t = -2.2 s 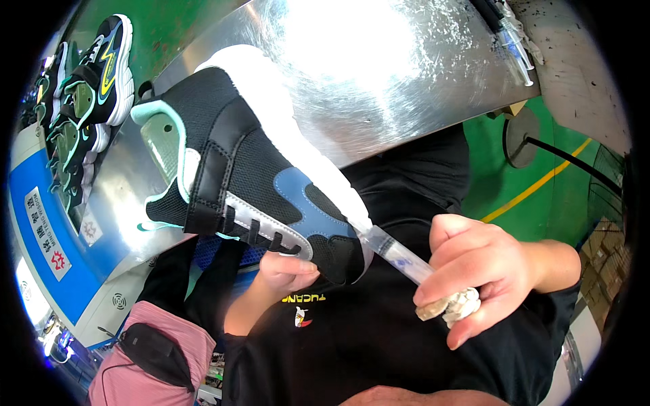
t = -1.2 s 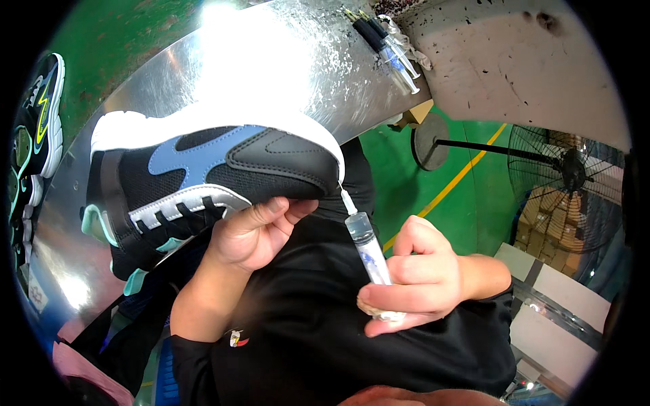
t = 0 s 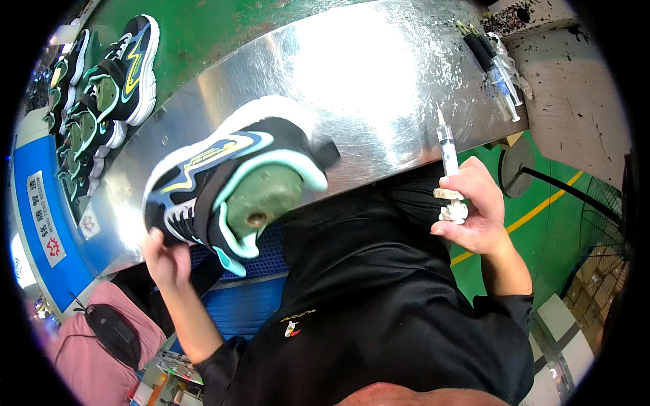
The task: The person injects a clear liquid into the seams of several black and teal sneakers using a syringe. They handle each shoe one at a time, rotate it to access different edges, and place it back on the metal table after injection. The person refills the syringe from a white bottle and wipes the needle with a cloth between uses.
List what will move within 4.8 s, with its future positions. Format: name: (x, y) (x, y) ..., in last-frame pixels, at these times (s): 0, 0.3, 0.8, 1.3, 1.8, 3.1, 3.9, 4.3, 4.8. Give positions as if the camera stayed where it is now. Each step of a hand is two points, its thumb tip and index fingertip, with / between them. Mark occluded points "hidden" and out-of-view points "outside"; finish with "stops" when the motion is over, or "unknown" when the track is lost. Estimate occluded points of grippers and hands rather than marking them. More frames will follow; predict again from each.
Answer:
clear syringe with padded plunger: (449, 162) (460, 148) (401, 179) (360, 174) (384, 175) (417, 103) (433, 91) (459, 128) (442, 156)
black and teal sneaker: (234, 181) (239, 174) (235, 183) (238, 185) (237, 183) outside stops
black and teal sneaker: (124, 75) (124, 75) (124, 75) (124, 75) (124, 75) (124, 75) (124, 75) (181, 126) (183, 160)
left hand: (155, 228)/(158, 198) (135, 148)/(148, 133) (135, 160)/(139, 148) (134, 160)/(142, 146) (133, 163)/(143, 149) (121, 151)/(116, 138) (203, 191)/(139, 160) (145, 80)/(162, 77) (112, 125)/(138, 70)
right hand: (431, 229)/(444, 183) (447, 205)/(460, 155) (518, 255)/(435, 185) (473, 257)/(379, 186) (483, 278)/(405, 197) (406, 128)/(421, 85) (407, 145)/(422, 99) (447, 170)/(448, 117) (480, 289)/(444, 154)

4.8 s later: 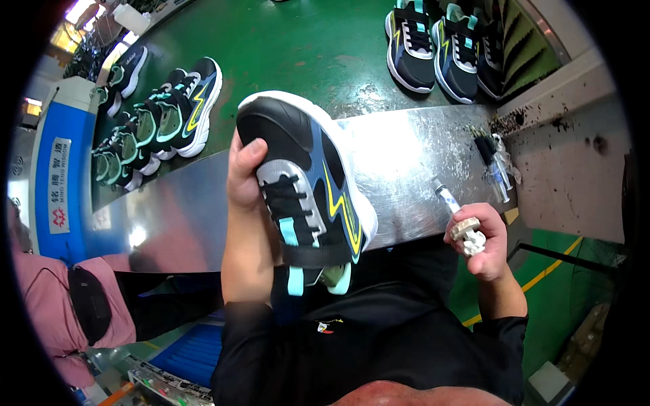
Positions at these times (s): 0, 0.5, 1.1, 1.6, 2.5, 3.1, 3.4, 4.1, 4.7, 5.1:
clear syringe with padded plunger: (455, 210) (404, 187) (357, 186) (384, 186) (390, 208) (390, 240) (393, 258) (386, 266) (368, 257) (359, 256)
black and teal sneaker: (305, 188) (293, 200) (283, 211) (290, 203) (301, 195) (290, 204) (291, 205) (267, 214) (257, 229) (268, 242)
left hand: (260, 142)/(280, 112) (277, 201)/(272, 128) (281, 222)/(277, 143) (263, 189)/(278, 132) (237, 167)/(267, 134) (221, 144)/(255, 127) (231, 134)/(257, 124) (208, 149)/(233, 139) (189, 238)/(203, 221) (229, 300)/(234, 271)
right hand: (477, 278)/(456, 211) (559, 261)/(435, 193) (536, 250)/(379, 191) (514, 252)/(407, 191) (463, 264)/(400, 221) (446, 290)/(396, 256) (437, 313)/(403, 275) (415, 317)/(395, 283) (383, 312)/(372, 274) (368, 307)/(363, 277)

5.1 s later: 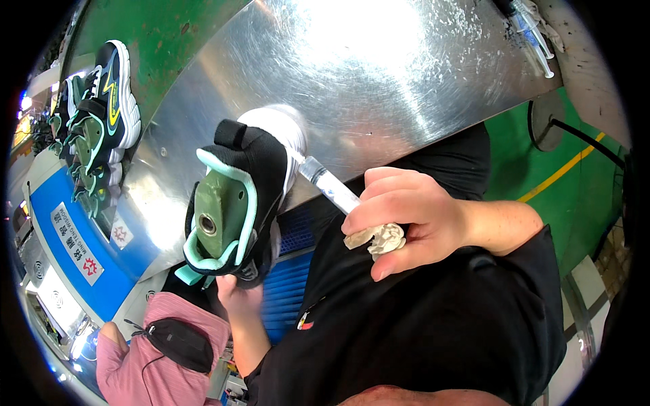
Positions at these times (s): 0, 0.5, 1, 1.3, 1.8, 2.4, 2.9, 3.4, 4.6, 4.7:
clear syringe with padded plunger: (341, 196) (336, 206) (332, 233) (333, 256) (400, 306) (478, 324) (456, 281) (494, 266) (202, 221) (199, 219)
black and teal sneaker: (242, 193) (246, 196) (236, 207) (231, 214) (236, 216) (279, 214) (275, 193) (253, 185) (320, 187) (321, 186)
left hand: (230, 275)/(226, 237) (278, 284)/(268, 239) (281, 287)/(296, 238) (288, 290)/(315, 235) (311, 277)/(333, 226) (366, 235)/(387, 171) (361, 203)/(397, 154) (365, 228)/(391, 196) (382, 221)/(401, 197) (382, 222)/(402, 198)
right hand: (373, 273)/(353, 233) (371, 288)/(348, 243) (373, 318)/(342, 267) (377, 333)/(347, 291) (429, 388)/(404, 345) (457, 404)/(461, 369) (433, 320)/(444, 312) (444, 313)/(458, 306) (233, 404)/(186, 262) (226, 397)/(184, 260)

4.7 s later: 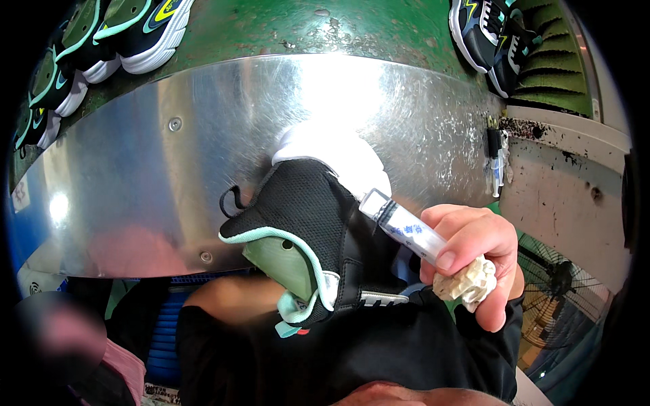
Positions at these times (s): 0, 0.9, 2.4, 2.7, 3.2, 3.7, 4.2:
clear syringe with padded plunger: (416, 234) (430, 261) (510, 235) (461, 189) (457, 188) (452, 193) (464, 178)
black and teal sneaker: (320, 228) (314, 227) (310, 226) (341, 246) (468, 21) stops
black and teal sneaker: (144, 28) (144, 28) (144, 28) (144, 28) (144, 28) outside (299, 68)
left hand: (376, 268)/(391, 251) (376, 278)/(393, 259) (371, 291)/(388, 264) (280, 338)/(276, 269) (428, 50)/(414, 52) (157, 24)/outside (217, 171)/(154, 79)
right hand: (487, 346)/(437, 267) (473, 363)/(447, 299) (526, 313)/(516, 257) (451, 207)/(469, 175) (444, 206)/(467, 175) (442, 205)/(462, 179) (444, 204)/(464, 180)

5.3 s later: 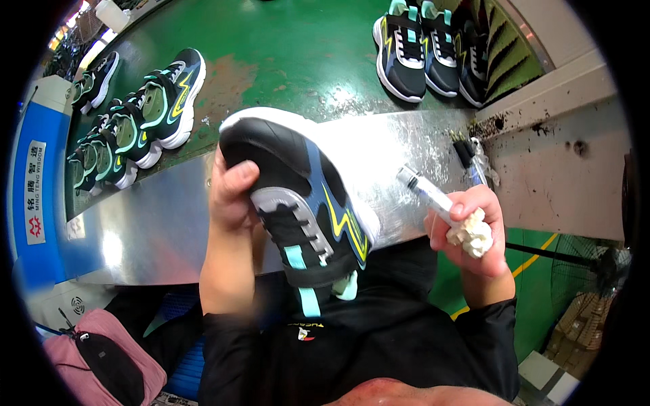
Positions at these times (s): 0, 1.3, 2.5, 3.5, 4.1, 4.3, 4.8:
clear syringe with padded plunger: (439, 201) (375, 203) (382, 208) (394, 256) (391, 267) (390, 267) (373, 263)
black and teal sneaker: (302, 203) (288, 226) (296, 198) (276, 214) (273, 215) (270, 216) (247, 230)
left hand: (253, 169)/(277, 127) (274, 221)/(259, 139) (216, 184)/(250, 139) (192, 148)/(212, 132) (210, 136)/(233, 126) (202, 142)/(231, 136) (171, 207)/(200, 196)
right hand: (503, 283)/(448, 211) (539, 263)/(410, 219) (462, 271)/(398, 229) (448, 301)/(406, 271) (431, 314)/(402, 284) (426, 315)/(401, 285) (396, 313)/(387, 282)

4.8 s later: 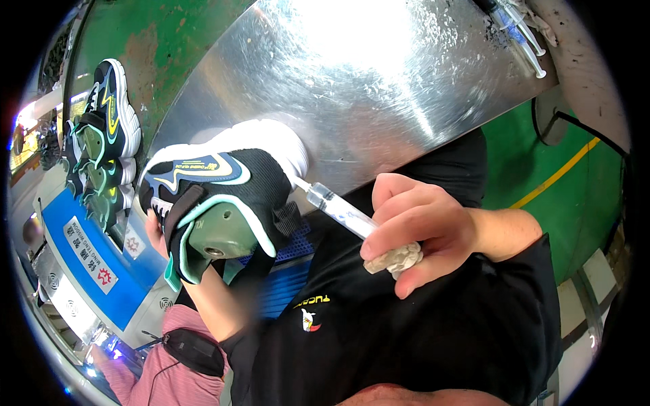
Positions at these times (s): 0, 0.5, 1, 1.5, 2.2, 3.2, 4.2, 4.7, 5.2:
clear syringe with padded plunger: (350, 216) (326, 213) (323, 221) (324, 254) (398, 329) (445, 302) (485, 169) (350, 274) (366, 314)
black and teal sneaker: (223, 193) (231, 201) (250, 198) (252, 207) (261, 213) (285, 190) (275, 202) (291, 200) (293, 199)
left hand: (149, 214)/(169, 184) (204, 266)/(200, 236) (278, 290)/(273, 250) (294, 291)/(315, 235) (316, 289)/(336, 242) (364, 228)/(379, 182) (345, 270)/(363, 240) (362, 258)/(380, 230) (367, 255)/(386, 230)
right hand: (397, 293)/(370, 254) (361, 291)/(336, 246) (355, 304)/(332, 254) (364, 336)/(336, 289) (413, 396)/(396, 364) (418, 341)/(426, 335) (459, 239)/(479, 193) outside/(362, 324) outside/(364, 367)

